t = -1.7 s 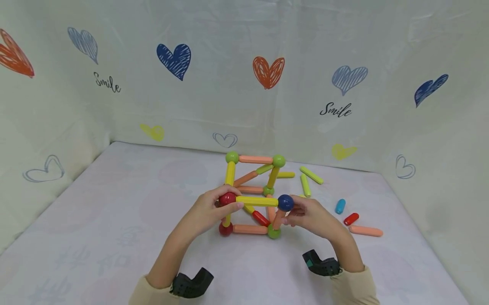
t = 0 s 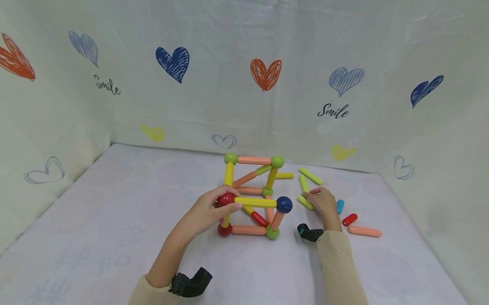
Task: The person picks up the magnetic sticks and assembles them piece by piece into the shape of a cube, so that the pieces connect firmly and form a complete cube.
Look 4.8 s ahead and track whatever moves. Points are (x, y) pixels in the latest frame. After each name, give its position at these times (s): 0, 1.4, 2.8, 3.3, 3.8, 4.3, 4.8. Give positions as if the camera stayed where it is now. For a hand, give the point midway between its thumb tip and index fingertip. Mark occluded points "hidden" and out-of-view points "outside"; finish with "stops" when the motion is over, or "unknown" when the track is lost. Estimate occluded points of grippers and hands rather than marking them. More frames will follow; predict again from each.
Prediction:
long lime green magnetic stick: (304, 184) (325, 202) (243, 224) stops
right hand: (308, 197) (339, 207) (249, 222) (250, 221) (254, 221) (276, 222) (309, 201)

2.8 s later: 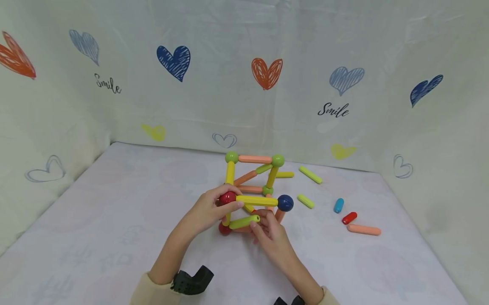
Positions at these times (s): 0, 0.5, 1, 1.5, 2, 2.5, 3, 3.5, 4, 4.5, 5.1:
short lime green magnetic stick: (306, 202) (306, 202) (306, 202) (306, 202) (306, 202) (306, 202) (306, 201) (306, 201) (315, 188) (296, 199) (269, 214)
right hand: (250, 221) (251, 219) (255, 220) (278, 221) (309, 199) (316, 206) (313, 207) (310, 207) (321, 191) (301, 200) (270, 218)

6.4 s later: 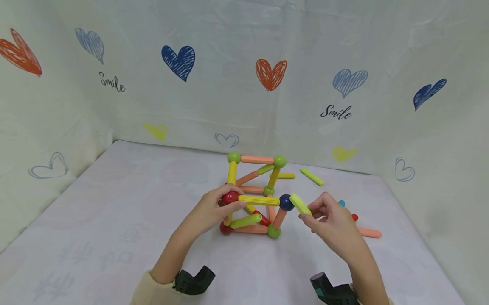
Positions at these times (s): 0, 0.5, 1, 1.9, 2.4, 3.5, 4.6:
long lime green magnetic stick: (246, 221) (246, 221) (246, 221) (246, 221) (246, 221) (246, 221) (230, 213)
short lime green magnetic stick: (300, 205) (282, 217) (270, 212) (271, 211) (271, 211) (269, 210) (243, 217)
left hand: (242, 202) (242, 203) (241, 203) (242, 202) (243, 202) (242, 202) (219, 180)
right hand: (303, 215) (274, 227) (260, 221) (257, 218) (258, 218) (275, 217) (261, 228)

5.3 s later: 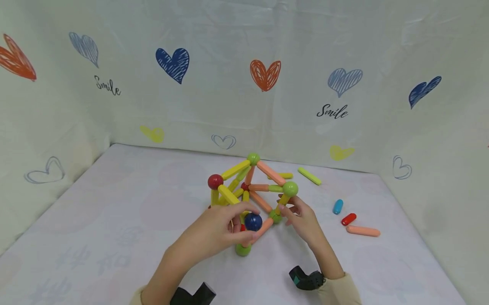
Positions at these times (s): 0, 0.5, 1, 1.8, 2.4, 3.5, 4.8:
magnetic stick and ball cube frame: (249, 200) (251, 200) (257, 195) (253, 189) stops
long peach magnetic stick: (363, 230) (363, 230) (363, 230) (363, 230) (363, 230) (358, 232) (308, 185)
left hand: (254, 228) (255, 227) (239, 208) (229, 191) stops
right hand: (278, 203) (279, 206) (280, 214) (271, 211) (288, 209) (354, 232) (306, 188)

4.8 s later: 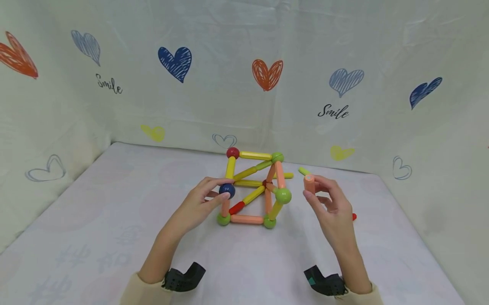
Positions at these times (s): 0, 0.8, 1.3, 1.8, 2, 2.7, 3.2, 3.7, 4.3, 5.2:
long peach magnetic stick: (309, 184) (267, 193) (256, 195) stops
long lime green magnetic stick: (305, 172) (305, 172) (305, 172) (305, 172) (305, 172) (305, 172) (305, 172) (309, 175) (309, 176) (308, 208)
right hand: (307, 188) (270, 199) (259, 200) (258, 199) (259, 198) (292, 185) (315, 185) (322, 184) (318, 185) (323, 212)

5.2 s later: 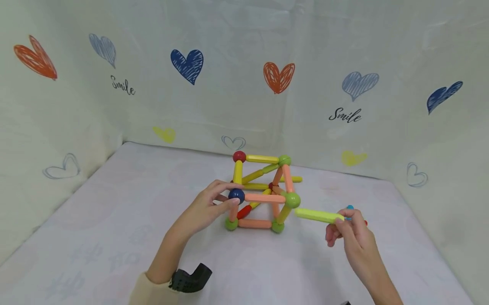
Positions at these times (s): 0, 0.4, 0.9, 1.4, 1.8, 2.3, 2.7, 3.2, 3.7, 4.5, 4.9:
long lime green magnetic stick: (319, 216) (268, 229) (252, 219) stops
short red magnetic stick: (366, 223) (366, 223) (366, 223) (366, 223) (366, 223) (366, 223) (366, 223) (366, 223) (360, 225) (359, 217) (338, 204)
right hand: (333, 218) (277, 229) (257, 219) (258, 216) (260, 217) (282, 226) (329, 209) (363, 212) (364, 222) (360, 219) (332, 208)

